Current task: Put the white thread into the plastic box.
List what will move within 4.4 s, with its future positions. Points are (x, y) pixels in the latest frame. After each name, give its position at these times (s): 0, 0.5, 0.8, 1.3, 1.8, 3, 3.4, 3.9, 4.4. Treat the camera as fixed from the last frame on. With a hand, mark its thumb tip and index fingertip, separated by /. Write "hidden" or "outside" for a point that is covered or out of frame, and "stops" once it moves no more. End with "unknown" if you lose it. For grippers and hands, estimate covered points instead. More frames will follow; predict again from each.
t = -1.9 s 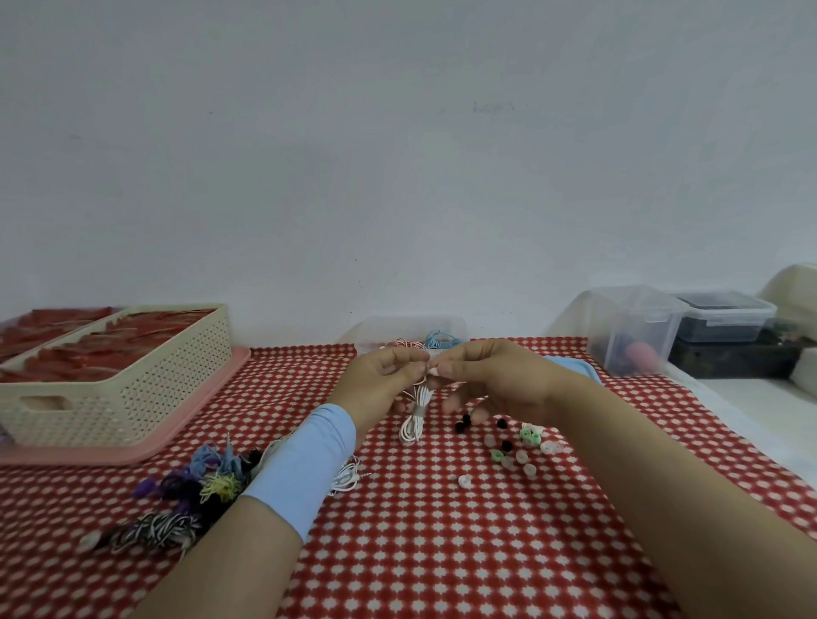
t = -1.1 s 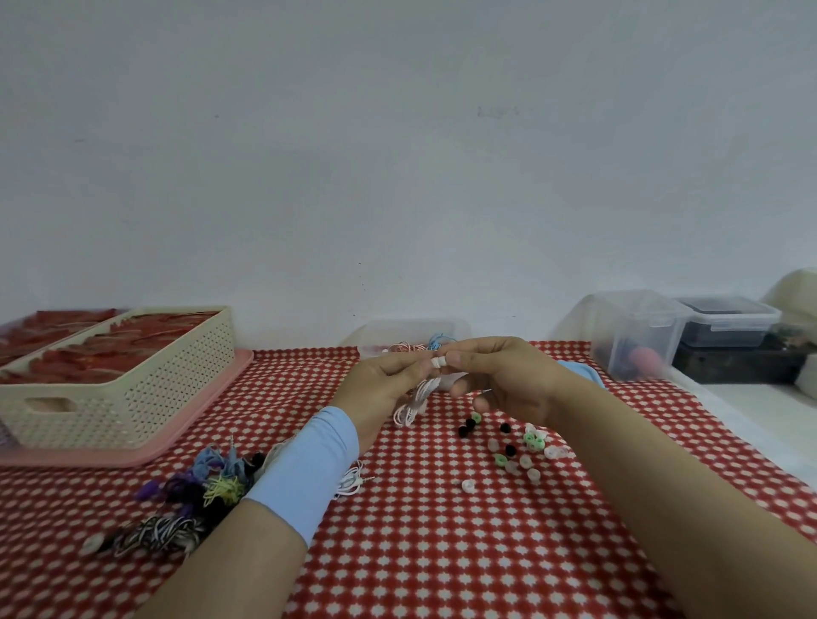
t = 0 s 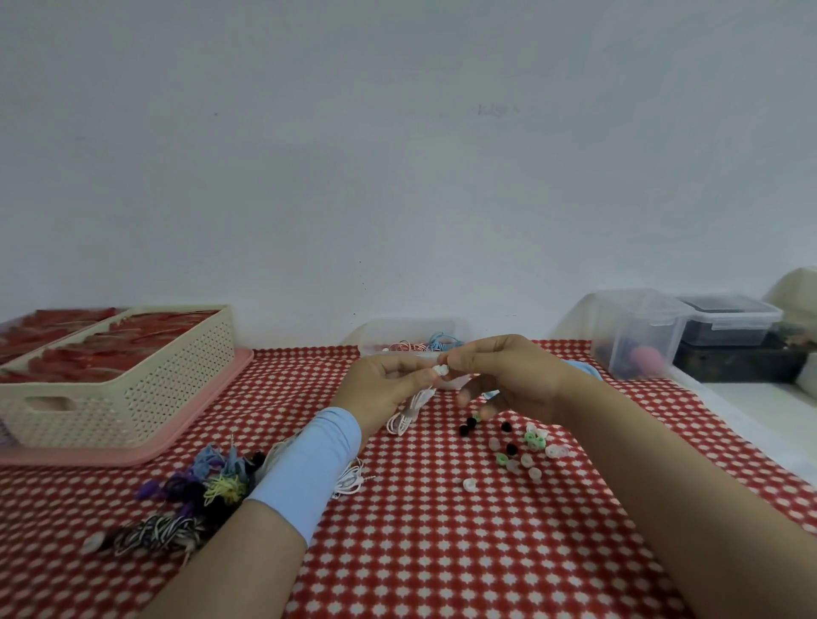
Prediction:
white coiled earphones: (411, 410) (411, 429) (413, 430) (421, 434) (427, 437) (413, 437) (413, 392) (412, 306) (393, 341)
left hand: (438, 372)/(440, 365) (439, 374)/(441, 369) (436, 372)/(440, 368) (442, 377)/(451, 376) (443, 376)/(451, 374) (404, 404)/(410, 394) (404, 371)/(413, 363) (396, 293)/(405, 292) (377, 332)/(386, 333)
right hand: (446, 367)/(436, 369) (442, 380)/(440, 372) (450, 357)/(435, 365) (448, 376)/(436, 379) (448, 378)/(434, 376) (425, 438)/(421, 416) (423, 391)/(423, 389) (423, 299)/(422, 297) (404, 331)/(393, 330)

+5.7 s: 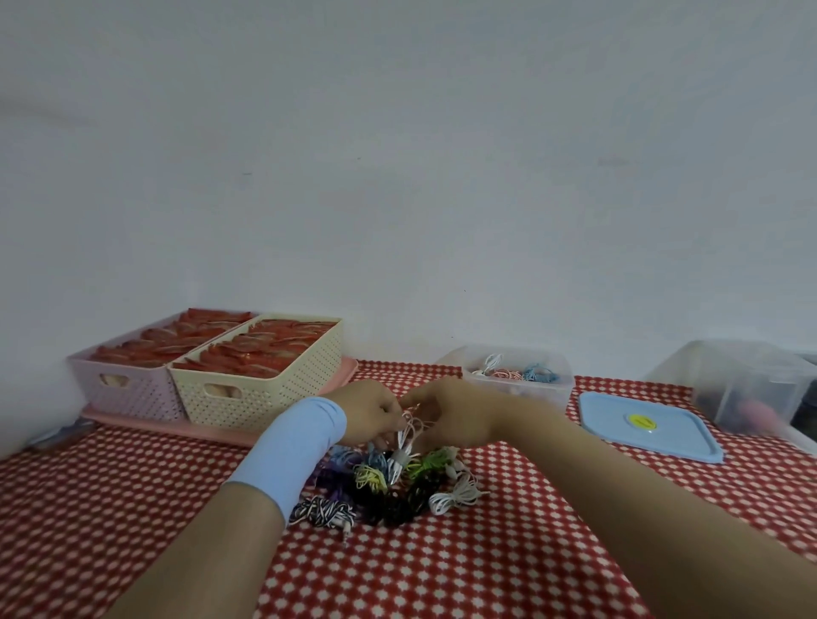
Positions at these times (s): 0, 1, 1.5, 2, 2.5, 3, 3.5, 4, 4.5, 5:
white coiled earphones: (403, 447) (500, 391) (505, 459) (515, 460) (525, 462) stops
translucent white ear tip: (585, 515) (585, 515) (585, 515) (585, 523) (567, 412) stops
left hand: (407, 421)/(402, 436) (489, 385)/(491, 391) (499, 434)/(518, 420) (559, 459)/(568, 461) (556, 411)/(562, 405) (562, 414)/(572, 413) (558, 416)/(566, 414) stops
right hand: (411, 444)/(391, 412) (537, 419)/(529, 417) (585, 440)/(569, 435) (584, 521)/(565, 501) (580, 418)/(573, 423) (577, 412)/(564, 414) (572, 410)/(559, 411) (575, 403)/(561, 402) (569, 420)/(565, 402) (577, 400)/(565, 399)

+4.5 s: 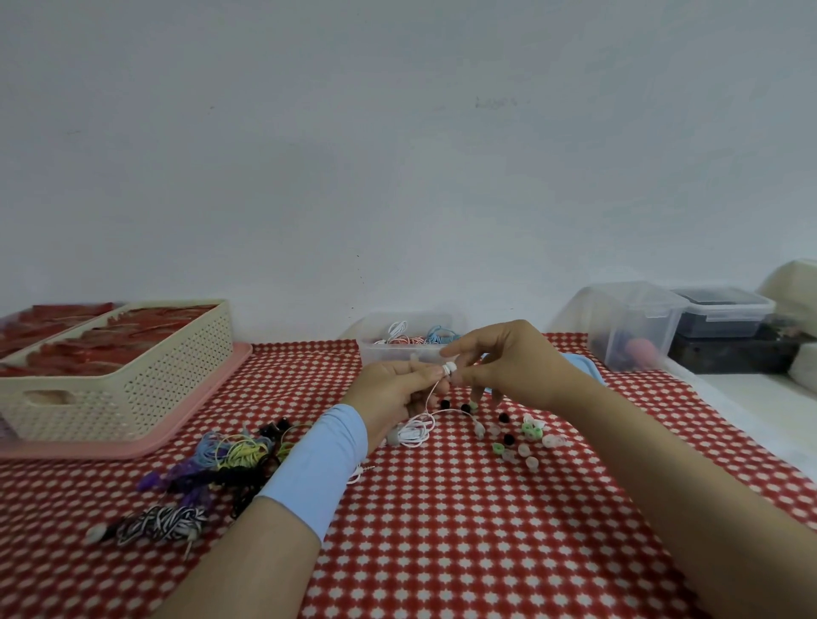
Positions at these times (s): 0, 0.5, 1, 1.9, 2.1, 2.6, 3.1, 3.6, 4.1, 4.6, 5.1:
white coiled earphones: (408, 433) (409, 432) (410, 434) (411, 433) (411, 433) (411, 432) (411, 432) (422, 438) (438, 453) (412, 430) (410, 432)
translucent white ear tip: (452, 366) (451, 367) (454, 379) (454, 375) (459, 370) (458, 372) (461, 418) (464, 465) stops
translucent white ear tip: (525, 449) (525, 449) (525, 449) (525, 449) (525, 449) (525, 449) (525, 449) (505, 419) (487, 391) (470, 364) (458, 369)
left hand: (442, 371)/(448, 377) (444, 372)/(450, 377) (450, 382)/(458, 388) (451, 377)/(456, 381) (450, 376)/(460, 373) (450, 378)/(459, 376) (454, 386)/(453, 377) (476, 400)/(473, 404) (481, 431)/(482, 425) (449, 377)/(453, 371) (449, 375)/(455, 376)
right hand: (451, 378)/(444, 360) (456, 356)/(445, 357) (456, 375)/(446, 377) (456, 371)/(444, 374) (460, 369)/(447, 370) (459, 370)/(447, 371) (458, 379)/(455, 377) (508, 455)/(509, 441) (496, 405)/(479, 401) (472, 366)/(465, 360) (464, 376)/(446, 372)

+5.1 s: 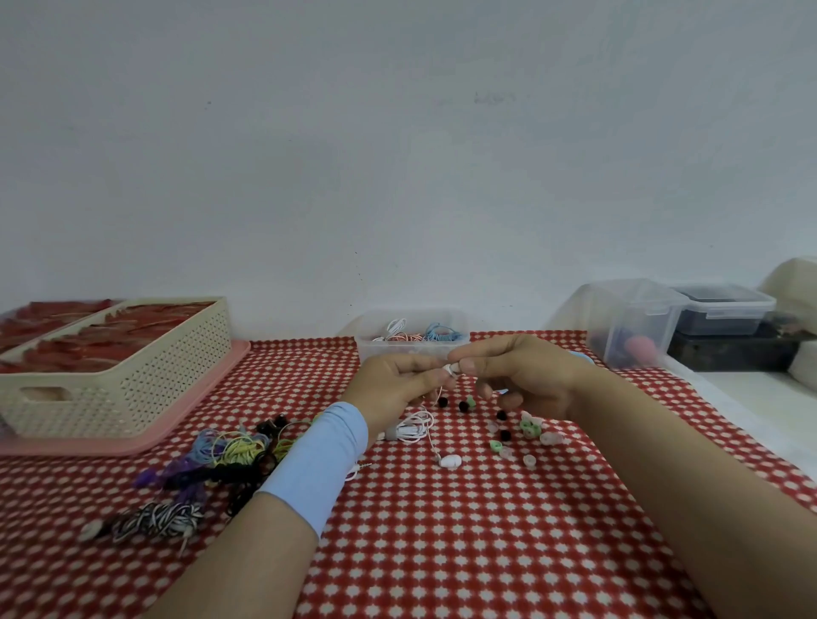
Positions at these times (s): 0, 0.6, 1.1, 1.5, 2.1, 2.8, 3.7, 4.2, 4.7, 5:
white coiled earphones: (407, 429) (408, 429) (408, 430) (408, 428) (407, 428) (405, 429) (408, 430) (408, 427) (410, 419) (409, 373)
left hand: (446, 372)/(452, 373) (452, 382)/(457, 379) (450, 378)/(454, 375) (441, 370)/(443, 363) (444, 369)/(446, 381) (443, 365)/(450, 369) (442, 369)/(456, 367) (438, 380)/(447, 370) (401, 427)/(407, 408) (402, 381)/(408, 369)
right hand: (461, 373)/(444, 369) (458, 380)/(441, 378) (458, 377)/(440, 373) (451, 365)/(443, 358) (447, 374)/(441, 365) (451, 352)/(436, 359) (452, 367)/(440, 367) (451, 394)/(450, 387) (427, 458)/(442, 440) (441, 402)/(453, 415)

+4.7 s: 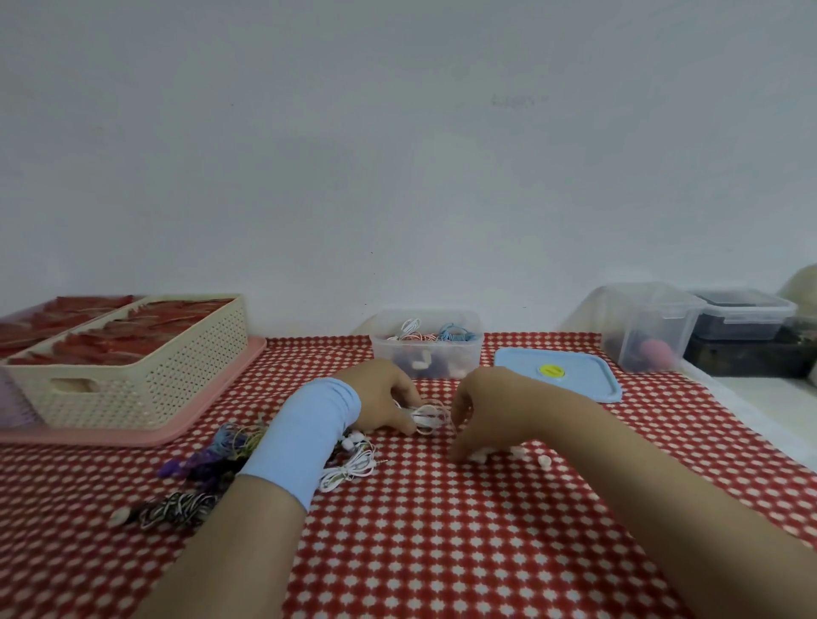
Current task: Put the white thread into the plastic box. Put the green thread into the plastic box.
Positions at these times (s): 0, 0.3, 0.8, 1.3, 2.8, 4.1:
white coiled earphones: (425, 417) (424, 372) (414, 308) (409, 333) hidden (410, 330)
green coiled earphones: (316, 430) (316, 430) (316, 430) (316, 430) (416, 288) (401, 391)
left hand: (416, 425)/(422, 406) (418, 380)/(424, 368) (408, 311)/(400, 305) (396, 325)/(401, 328) (402, 307)/(412, 301) (398, 396)/(384, 409)
right hand: (443, 455)/(457, 439) (456, 401)/(468, 414) (433, 301)/(431, 304) (425, 327)/(413, 331) (409, 358)/(398, 350) (445, 404)/(442, 413)

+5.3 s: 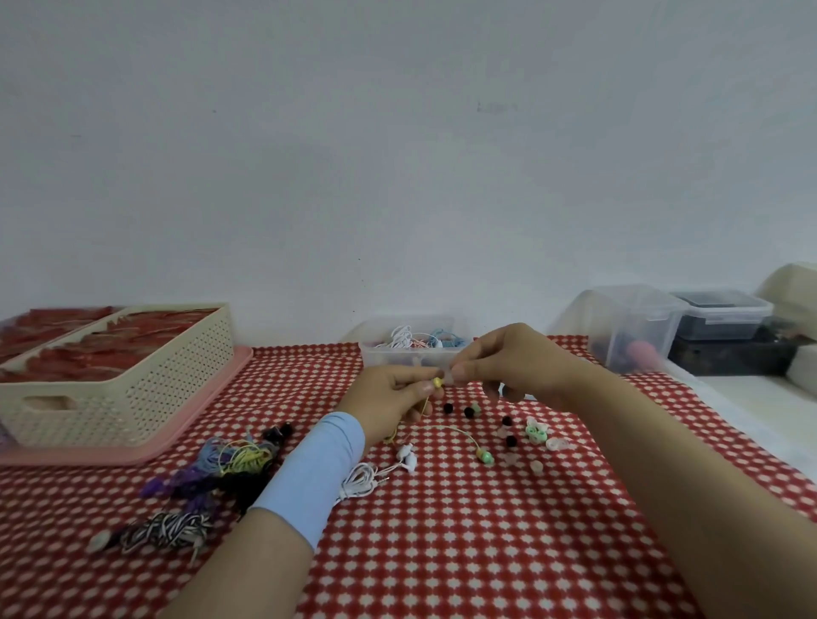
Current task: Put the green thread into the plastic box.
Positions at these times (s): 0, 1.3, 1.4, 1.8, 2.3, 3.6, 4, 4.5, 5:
green coiled earphones: (398, 429) (417, 427) (416, 425) (416, 426) stops
left hand: (431, 384)/(443, 372) (433, 377)/(445, 375) (429, 371)/(443, 367) (430, 375)/(437, 383) (427, 374)/(437, 377) (429, 384)/(441, 383) (428, 376)/(437, 372) (429, 383)/(431, 375) (427, 377)/(428, 364)
right hand: (452, 376)/(453, 377) (439, 367)/(428, 370) (440, 360)/(428, 359) (437, 374)/(433, 366) (439, 378)/(431, 367) (439, 375)/(426, 377) (434, 366)/(430, 370) (437, 380)/(436, 375) (433, 368)/(429, 368)

